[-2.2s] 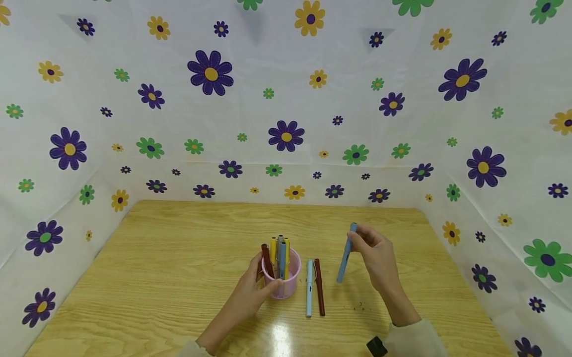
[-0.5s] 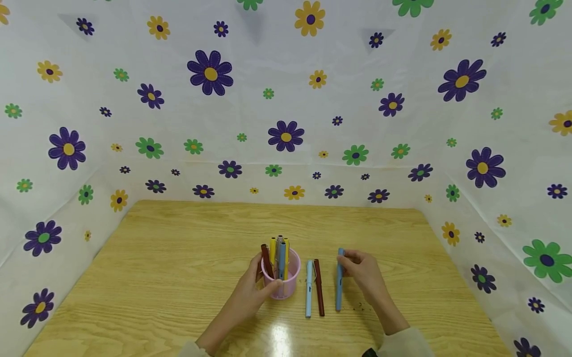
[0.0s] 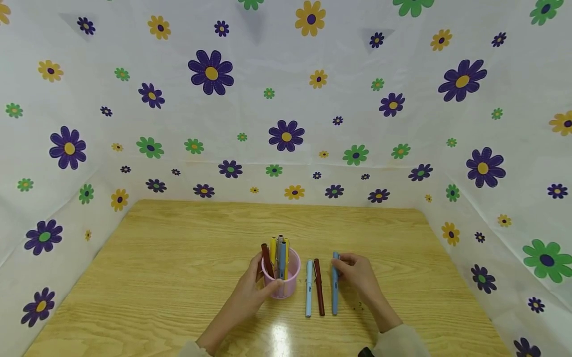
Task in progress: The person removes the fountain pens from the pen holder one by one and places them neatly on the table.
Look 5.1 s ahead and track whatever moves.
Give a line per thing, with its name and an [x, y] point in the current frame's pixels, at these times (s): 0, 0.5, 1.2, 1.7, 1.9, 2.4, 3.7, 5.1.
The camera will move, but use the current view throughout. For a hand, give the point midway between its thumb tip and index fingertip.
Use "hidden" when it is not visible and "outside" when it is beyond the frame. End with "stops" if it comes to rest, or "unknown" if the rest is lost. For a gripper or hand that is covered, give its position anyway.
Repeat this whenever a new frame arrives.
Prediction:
right hand: [333, 257] [330, 259] [327, 260] [328, 260] [330, 258] [333, 245] [294, 243] [280, 249]

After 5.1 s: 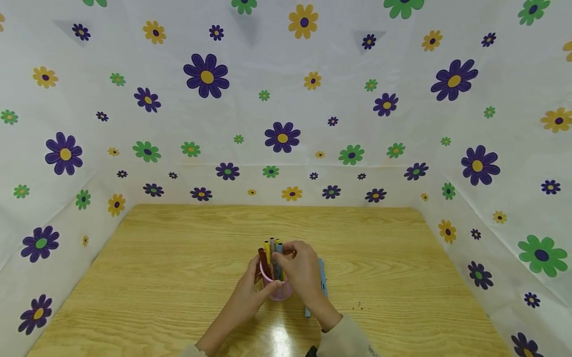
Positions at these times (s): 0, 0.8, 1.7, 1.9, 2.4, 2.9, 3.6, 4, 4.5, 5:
blue fountain pen: [280, 266] [296, 247] [323, 241] [330, 241] [340, 243] [346, 249] [348, 258] [348, 263] [346, 272] [344, 276]
right hand: [278, 250] [299, 226] [326, 216] [333, 216] [343, 218] [348, 224] [348, 233] [348, 237] [344, 245] [343, 249]

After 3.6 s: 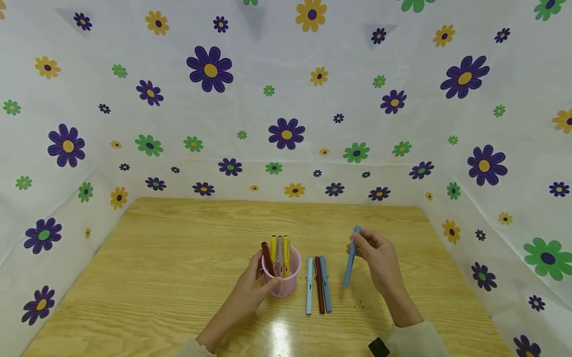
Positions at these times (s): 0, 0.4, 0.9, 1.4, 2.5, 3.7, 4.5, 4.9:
blue fountain pen: [351, 257] [352, 263] [349, 271] [346, 275] [342, 282] [334, 284] stops
right hand: [351, 232] [351, 236] [347, 244] [346, 248] [339, 253] [336, 257] [336, 245] [330, 240]

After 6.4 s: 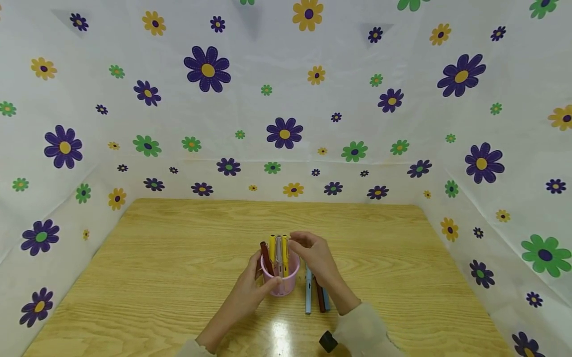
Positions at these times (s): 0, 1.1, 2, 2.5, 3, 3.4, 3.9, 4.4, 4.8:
yellow fountain pen: [285, 257] [292, 248] [318, 227] [336, 226] [347, 234] [352, 237] [355, 244] [356, 251] [355, 257]
right hand: [290, 237] [296, 228] [329, 205] [346, 203] [355, 208] [360, 212] [360, 219] [359, 226] [358, 230]

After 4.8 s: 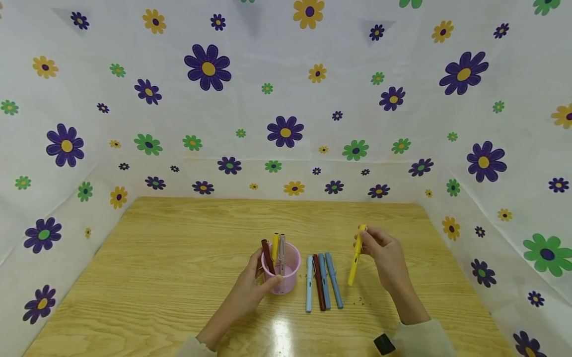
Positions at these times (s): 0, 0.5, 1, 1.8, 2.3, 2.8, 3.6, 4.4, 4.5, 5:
yellow fountain pen: [356, 256] [356, 263] [352, 270] [351, 273] [349, 275] [348, 277] [345, 280] stops
right hand: [358, 228] [357, 234] [354, 240] [351, 246] [349, 248] [347, 250] [342, 253] [344, 247] [343, 245] [331, 236]

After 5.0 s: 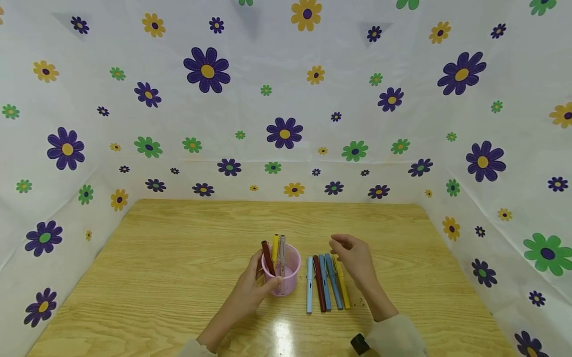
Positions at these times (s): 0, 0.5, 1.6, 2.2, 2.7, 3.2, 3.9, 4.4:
light gray fountain pen: [282, 258] [282, 258] [282, 259] [288, 255] [297, 242] [312, 230] [333, 234] [344, 240]
right hand: [331, 237] [307, 235] [282, 240] [288, 237] [303, 220] [323, 207] [343, 208] [352, 213]

